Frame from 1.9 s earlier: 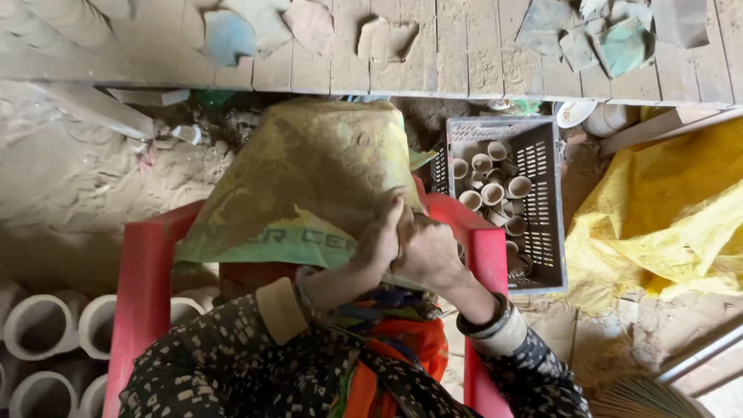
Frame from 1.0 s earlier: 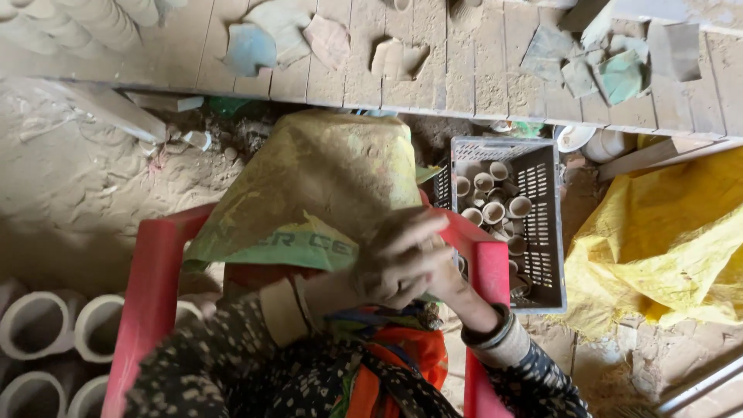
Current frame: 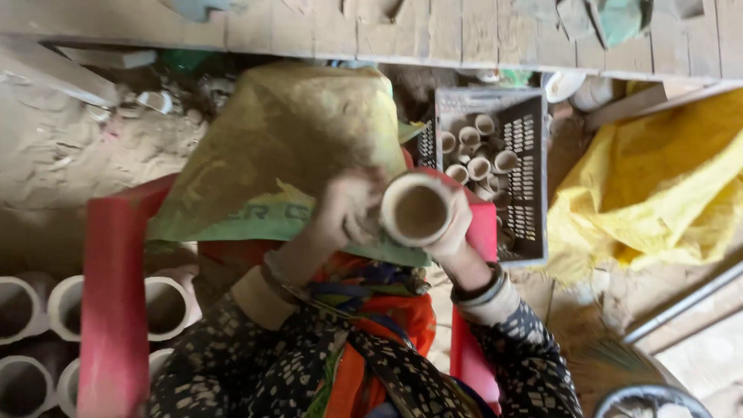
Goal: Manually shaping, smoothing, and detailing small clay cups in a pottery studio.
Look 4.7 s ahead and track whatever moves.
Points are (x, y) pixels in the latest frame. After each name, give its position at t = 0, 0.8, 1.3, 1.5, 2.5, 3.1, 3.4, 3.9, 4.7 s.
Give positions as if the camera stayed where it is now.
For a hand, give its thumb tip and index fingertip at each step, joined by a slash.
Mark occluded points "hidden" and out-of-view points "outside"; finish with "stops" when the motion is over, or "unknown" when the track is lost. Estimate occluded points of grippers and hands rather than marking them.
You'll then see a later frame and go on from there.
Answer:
worn sandpaper piece: (367, 215) (343, 213) (346, 200) (342, 197) hidden hidden hidden (359, 192) hidden
ribbed clay cup: (417, 210) (423, 168) (409, 162) (390, 174) (389, 189) (393, 194) (389, 193) (383, 191) (403, 179)
left hand: (360, 175)/(381, 176) (333, 173)/(361, 174) (337, 189)/(347, 152) (327, 165)/(340, 140) (361, 189)/(369, 147) (372, 177)/(374, 131) (378, 178)/(371, 144) (352, 160)/(377, 147) (395, 203)/(382, 156)
right hand: (402, 226)/(416, 176) (447, 167)/(412, 155) (443, 164)/(404, 157) (420, 188)/(404, 193) (398, 213)/(390, 193) (388, 219)/(385, 211) (388, 218)/(384, 202) (392, 220)/(389, 208) (401, 204)/(399, 191)

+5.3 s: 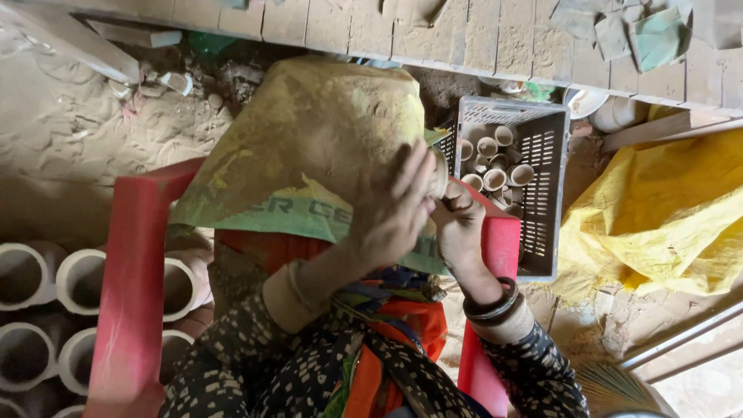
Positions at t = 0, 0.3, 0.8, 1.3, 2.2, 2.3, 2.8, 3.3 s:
worn sandpaper piece: hidden hidden hidden (380, 170) (364, 215) (363, 212) (295, 152) (251, 153)
ribbed clay cup: (434, 174) (425, 178) (414, 184) (418, 177) (378, 206) (394, 202) (441, 180) (397, 162)
left hand: (434, 208)/(429, 161) (420, 198)/(410, 149) (405, 161)/(404, 122) (362, 138)/(403, 116) (380, 155)/(405, 178) (359, 177)/(400, 181) (250, 109)/(280, 114) (215, 116)/(252, 115)
right hand: (429, 199)/(427, 187) (423, 203)/(419, 190) (415, 211)/(415, 205) (425, 207)/(424, 185) (398, 234)/(386, 226) (407, 219)/(400, 214) (471, 189)/(452, 169) (428, 167)/(427, 156)

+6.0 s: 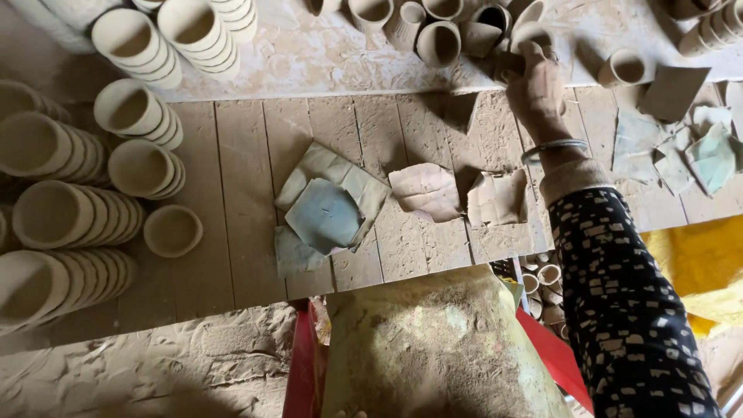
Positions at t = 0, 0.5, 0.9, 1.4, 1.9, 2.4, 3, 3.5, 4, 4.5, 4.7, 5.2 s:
ribbed clay cup: (461, 111) (461, 111) (461, 111) (461, 111) (461, 111) (450, 161) (501, 266) (551, 343) outside outside outside outside
right hand: (522, 71)/(521, 42) (492, 55)/(492, 47) (563, 139)/(558, 132) (600, 274)/(596, 260) (452, 197)/(453, 166) (476, 169)/(470, 148) (536, 252)/(488, 223) (577, 316)/(576, 307) outside outside outside outside

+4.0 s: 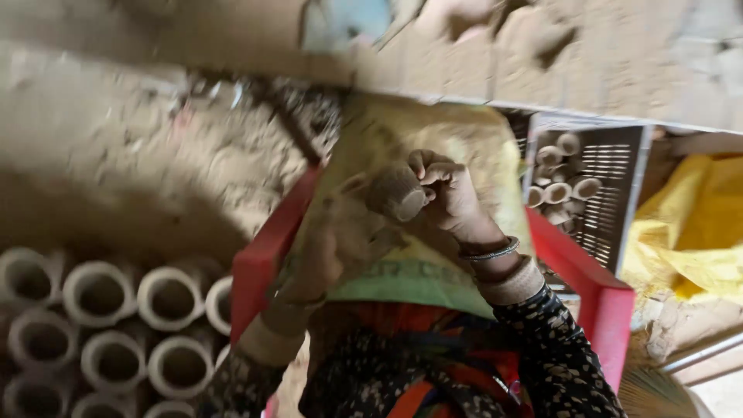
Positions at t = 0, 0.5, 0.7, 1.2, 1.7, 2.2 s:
worn sandpaper piece: (358, 230) (381, 228) (387, 231) (390, 247) (386, 242) (371, 229)
ribbed clay cup: (396, 194) (384, 183) (397, 191) (418, 212) (514, 220) (617, 214)
left hand: (331, 191)/(365, 179) (375, 204)/(382, 185) (388, 214)/(397, 196) (388, 211)/(407, 198) (375, 212)/(396, 193) (362, 197)/(378, 177)
right hand: (430, 176)/(428, 173) (401, 205)/(403, 171) (414, 206)/(415, 177) (444, 206)/(441, 184) (530, 229)/(515, 190) (585, 229)/(606, 212)

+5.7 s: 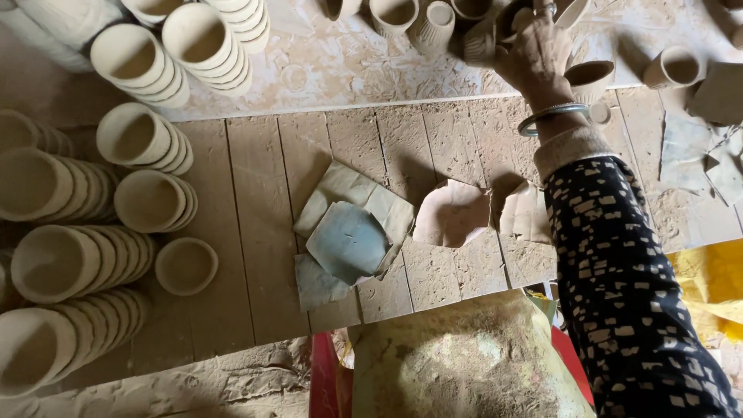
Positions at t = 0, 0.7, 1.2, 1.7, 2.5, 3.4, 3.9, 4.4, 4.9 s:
ribbed clay cup: (514, 21) (490, 29) (431, 79) (604, 199) outside outside outside hidden hidden
small clay cup: (482, 42) (465, 51) (428, 119) (449, 170) stops
small clay cup: hidden (532, 53) (473, 87) (527, 99) stops
right hand: (485, 46)/(514, 9) (476, 62)/(501, 26) (457, 111)/(455, 103) (642, 204)/(584, 189) outside outside (602, 392)/(560, 408) outside outside

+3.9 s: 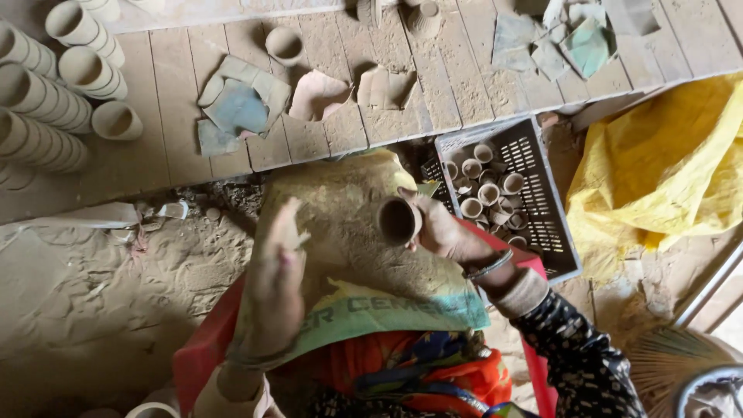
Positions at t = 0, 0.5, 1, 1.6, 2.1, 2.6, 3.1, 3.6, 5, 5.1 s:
worn sandpaper piece: (297, 238) (349, 262) (403, 286) (397, 282) (393, 288) (397, 285) (401, 281) hidden hidden hidden
ribbed clay cup: (399, 221) hidden hidden (396, 260) (407, 241) hidden hidden hidden hidden hidden
left hand: (279, 253)/(287, 229) (435, 298)/(458, 270) (377, 225)/(374, 199) (364, 234)/(394, 221) (370, 254)/(378, 231) (424, 323)/(434, 299) (384, 244)/(390, 216) (409, 274)/(415, 239) (474, 335)/(479, 304) (455, 304)/(464, 272)
right hand: (406, 192)/(388, 215) (406, 246)/(389, 244) (402, 233)/(393, 230) (399, 252)/(399, 246) (424, 222)/(415, 226) (405, 293)/(378, 275) (397, 260)/(395, 252) (388, 273)/(384, 272) (406, 269)/(399, 263) (406, 266)/(402, 263)

